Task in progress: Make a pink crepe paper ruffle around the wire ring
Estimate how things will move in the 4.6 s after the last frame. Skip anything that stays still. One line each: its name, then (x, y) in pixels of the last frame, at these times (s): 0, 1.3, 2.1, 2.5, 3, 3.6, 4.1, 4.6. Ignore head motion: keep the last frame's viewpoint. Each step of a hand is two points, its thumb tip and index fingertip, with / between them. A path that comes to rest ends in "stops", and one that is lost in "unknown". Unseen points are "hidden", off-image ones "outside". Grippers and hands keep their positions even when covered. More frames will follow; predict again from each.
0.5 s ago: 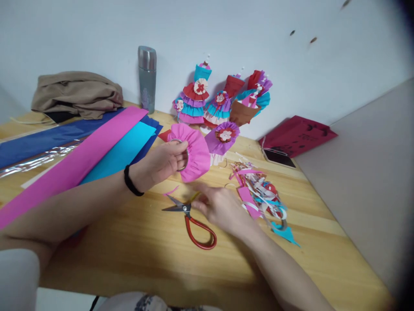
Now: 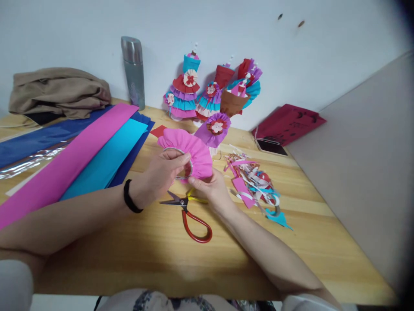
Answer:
pink crepe paper ruffle on wire ring: (186, 155) (182, 150) (167, 131) (166, 130) (168, 137) (172, 142) stops
scissors with red and yellow handles: (188, 210) (188, 210) (197, 196) (209, 178) (199, 180) stops
left hand: (195, 155)/(184, 165) (194, 153)/(182, 158) (182, 136)/(164, 137) (177, 133)/(166, 133) (185, 140)/(168, 142) (186, 145)/(172, 148) stops
right hand: (185, 178)/(187, 172) (210, 162)/(210, 171) (199, 206)/(190, 193) (224, 183)/(191, 166) (200, 178)/(187, 172) (198, 176)/(183, 173) (198, 175)/(184, 173) (199, 174)/(186, 176)

